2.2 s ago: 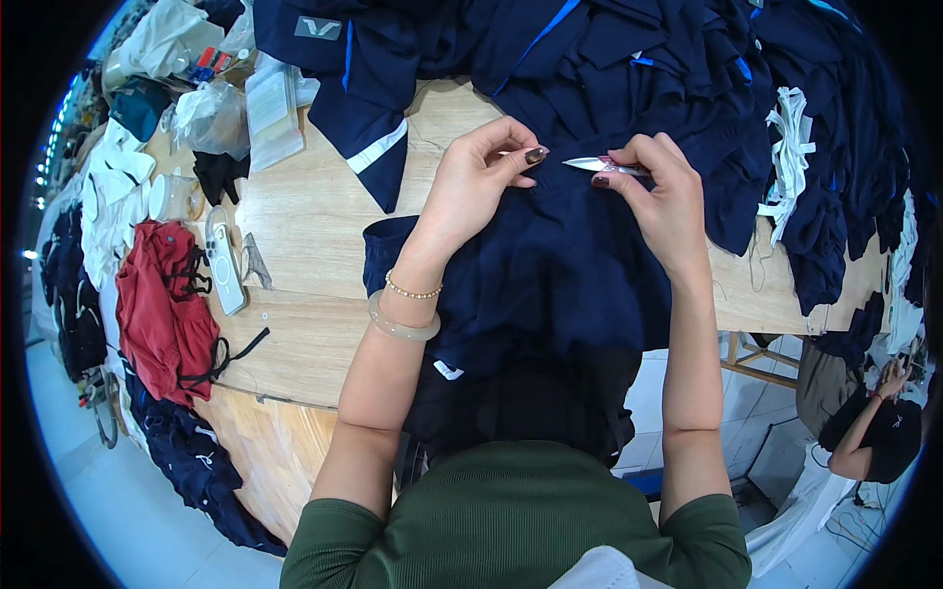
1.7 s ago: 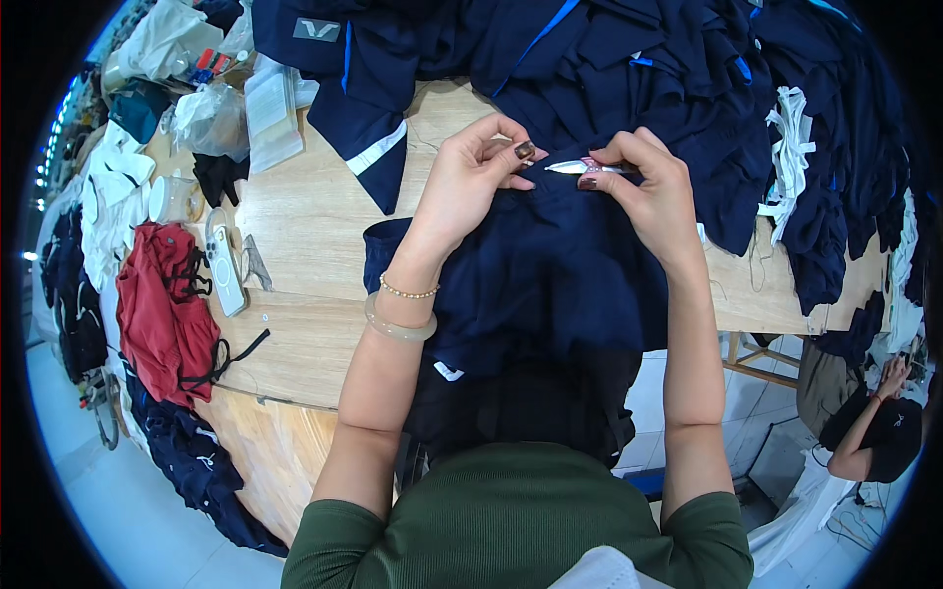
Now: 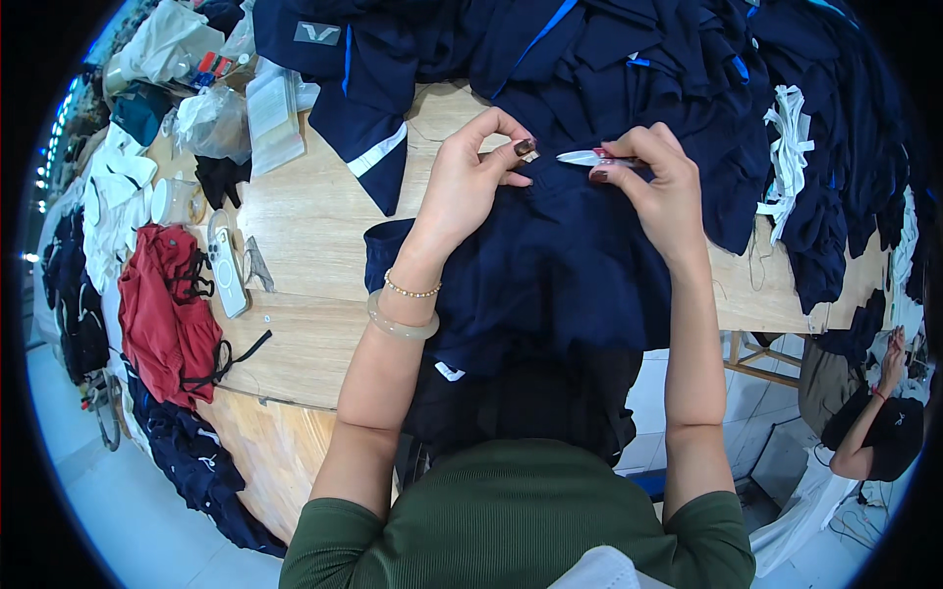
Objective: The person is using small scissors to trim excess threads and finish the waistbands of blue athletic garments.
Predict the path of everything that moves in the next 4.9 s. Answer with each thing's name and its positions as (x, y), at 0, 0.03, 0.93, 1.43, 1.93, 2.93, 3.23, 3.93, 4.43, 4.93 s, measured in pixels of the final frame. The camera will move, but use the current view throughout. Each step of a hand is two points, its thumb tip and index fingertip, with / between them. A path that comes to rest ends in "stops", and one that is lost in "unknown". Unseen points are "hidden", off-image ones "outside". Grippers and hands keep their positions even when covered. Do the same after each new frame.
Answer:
red-handled thread snips: (600, 158) (595, 159) (567, 163) (600, 121) (658, 98) (734, 64) (685, 129) (604, 262) (603, 256) (660, 190)
navy athletic shorts: (538, 265) (538, 265) (538, 269) (540, 270) (566, 279) (574, 329) (554, 308) (533, 300) (533, 297) (547, 290)
left hand: (521, 139)/(526, 142) (523, 140)/(528, 143) (524, 143)/(528, 146) (510, 141)/(515, 140) (542, 215)/(552, 176) (576, 263)/(584, 231) (565, 218)/(565, 227) (543, 222)/(544, 229) (543, 219)/(540, 227) (541, 206)/(549, 217)
right hand: (606, 168)/(613, 153) (602, 169)/(610, 153) (570, 176)/(579, 155) (585, 137)/(574, 141) (642, 131)/(621, 145) (702, 92)/(667, 110) (663, 152)/(638, 135) (604, 263)/(594, 294) (604, 258)/(594, 290) (621, 200)/(615, 181)

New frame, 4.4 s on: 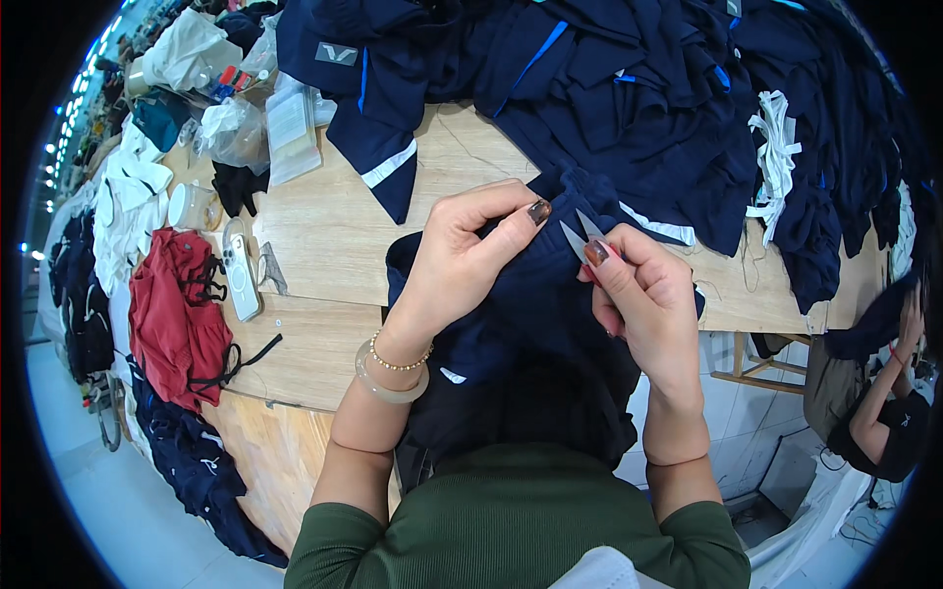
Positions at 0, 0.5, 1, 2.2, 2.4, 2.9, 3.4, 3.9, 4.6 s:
red-handled thread snips: (592, 247) (639, 184) (632, 178) (597, 197) (666, 147) (649, 163) (611, 250) (605, 150) (569, 140)
navy athletic shorts: (530, 287) (543, 281) (548, 279) (547, 288) (548, 287) (520, 273) (516, 278) (516, 269) (513, 268)
left hand: (537, 215)/(536, 224) (536, 204)/(544, 216) (529, 186)/(549, 191) (535, 191)/(554, 206) (536, 192)/(559, 204) (385, 233)/(408, 206) (432, 266)/(451, 227) (442, 209)/(455, 192) (438, 164)/(443, 161)
right hand: (593, 247)/(586, 279) (605, 194)/(600, 178) (612, 187)/(610, 170) (592, 218)/(610, 186) (627, 162)/(619, 141) (636, 201)/(640, 187) (623, 252)/(591, 222) (573, 148)/(557, 143) (538, 150)/(523, 147)

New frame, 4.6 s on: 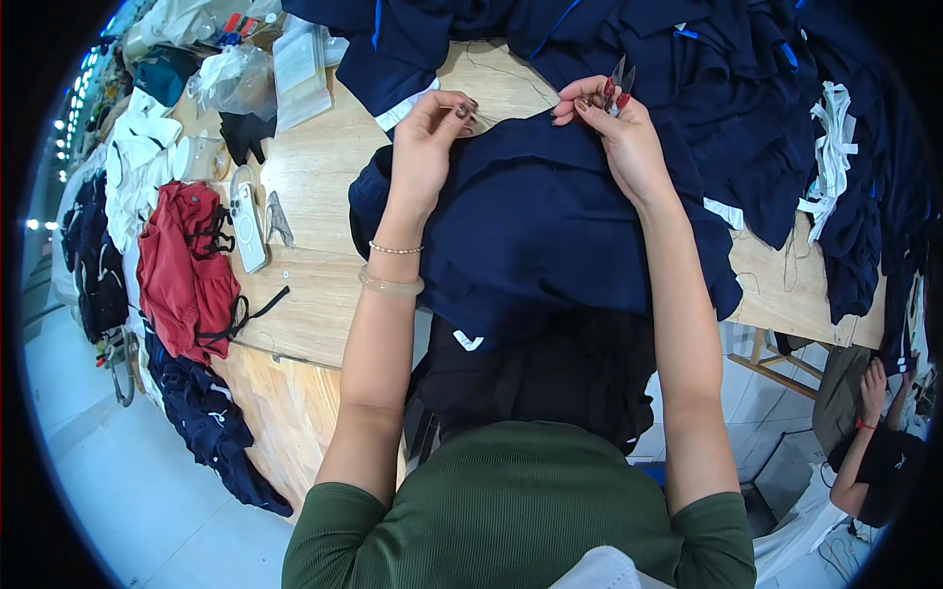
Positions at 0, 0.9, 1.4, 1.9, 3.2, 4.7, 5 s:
red-handled thread snips: (614, 91) (613, 89) (615, 88) (616, 87) (616, 85) (570, 151) (564, 152)
left hand: (461, 107)/(467, 104) (526, 175)/(514, 151) (526, 168)/(522, 153) (537, 175)/(526, 153) (528, 172)/(521, 164) (513, 140)/(512, 135) (514, 141)/(514, 136)
right hand: (578, 98)/(560, 94) (578, 99)/(559, 95) (578, 98)/(561, 93) (580, 97)/(562, 92) (581, 99)/(562, 92) (578, 157)/(588, 144) (570, 159)/(574, 144)

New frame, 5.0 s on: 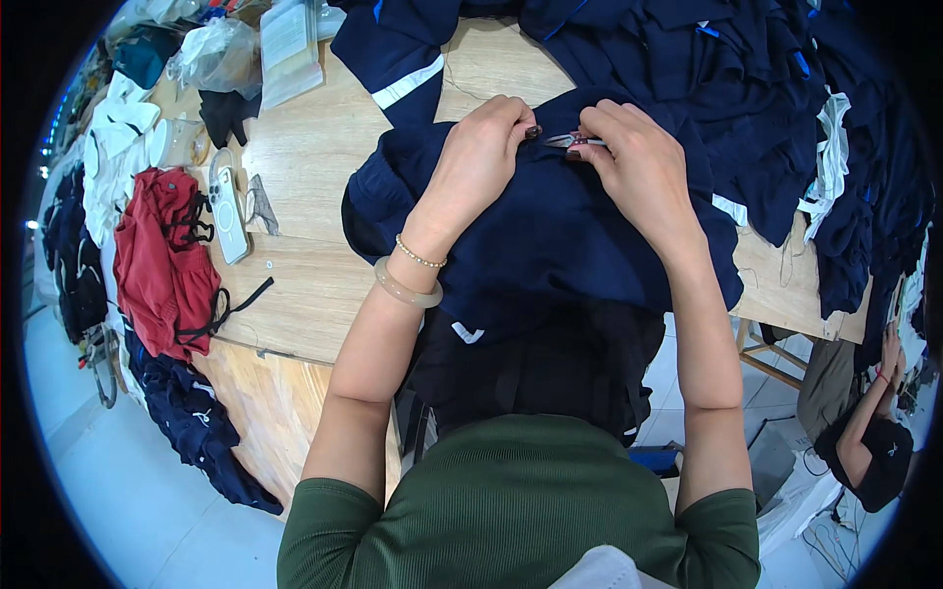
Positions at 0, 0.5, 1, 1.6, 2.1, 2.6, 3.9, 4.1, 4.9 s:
red-handled thread snips: (578, 140) (583, 140) (579, 141) (590, 136) (577, 133) (570, 134) (569, 141) (569, 142) (617, 124)
left hand: (524, 125)/(524, 120) (522, 125)/(521, 119) (522, 123)/(521, 118) (524, 141)/(525, 137) (515, 131)/(516, 127) (520, 129)/(517, 125) (522, 129)/(514, 127) (520, 128)/(514, 127) (520, 147)/(519, 138)
right hand: (584, 147)/(589, 132) (588, 145)/(594, 133) (583, 147)/(592, 134) (600, 141)/(612, 130) (585, 138)/(591, 127) (584, 136)/(580, 124) (585, 138)/(580, 130) (586, 141)/(580, 130) (616, 129)/(625, 125)

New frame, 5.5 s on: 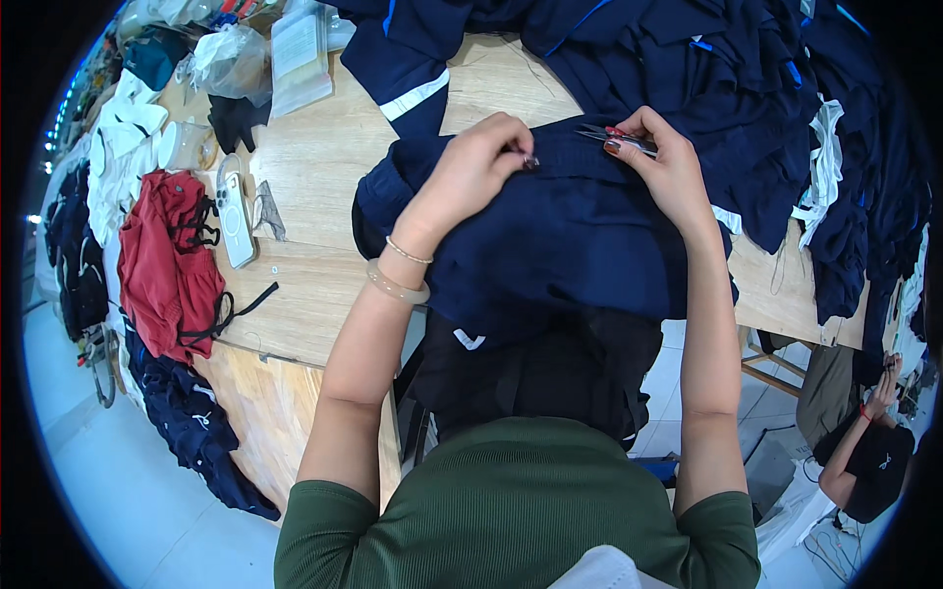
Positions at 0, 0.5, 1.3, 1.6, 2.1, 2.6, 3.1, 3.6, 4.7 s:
red-handled thread snips: (614, 135) (616, 138) (587, 148) (591, 150) (614, 149) (586, 281) (629, 178) (623, 176) (727, 127)
left hand: (523, 159)/(521, 150) (537, 178)/(536, 158) (527, 130)/(522, 134) (517, 140)/(519, 137) (505, 156)/(518, 152) (504, 147)/(516, 151) (517, 160)/(522, 175) (528, 164)/(539, 170) (520, 157)/(529, 164)
right hand: (615, 143)/(624, 139) (616, 144)/(623, 139) (591, 153)/(598, 139) (593, 161)/(598, 144) (599, 164)/(610, 138) (565, 274)/(549, 251) (614, 196)/(630, 170) (605, 193)/(626, 170) (733, 123)/(704, 106)

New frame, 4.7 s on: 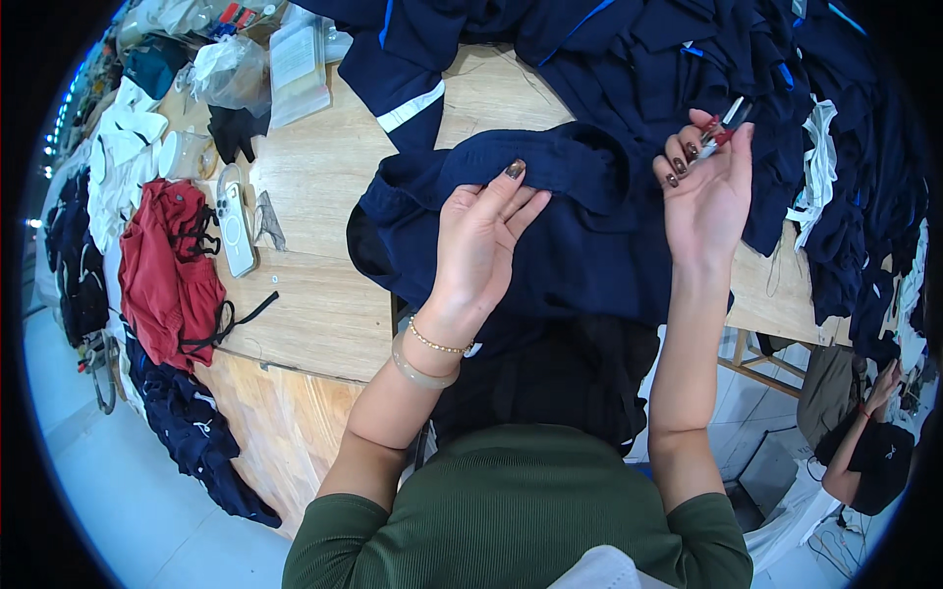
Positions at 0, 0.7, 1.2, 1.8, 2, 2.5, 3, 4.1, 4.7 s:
red-handled thread snips: (716, 133) (596, 176) (603, 129) (627, 158) (626, 160) (603, 155) (618, 157) (592, 164) (623, 154)
left hand: (512, 168)/(521, 175) (516, 166)/(523, 177) (529, 176)/(522, 168) (544, 142)/(546, 135) (547, 140)/(549, 134) (551, 140)/(551, 134) (517, 169)/(540, 178) (529, 162)/(550, 177) (531, 145)/(527, 130)
right hand: (722, 128)/(693, 112) (589, 176)/(583, 158) (574, 144)/(571, 155) (628, 161)/(638, 157) (627, 166)/(638, 159) (598, 164)/(616, 155) (613, 163)/(627, 157) (586, 176)/(604, 161) (618, 160)/(623, 154)

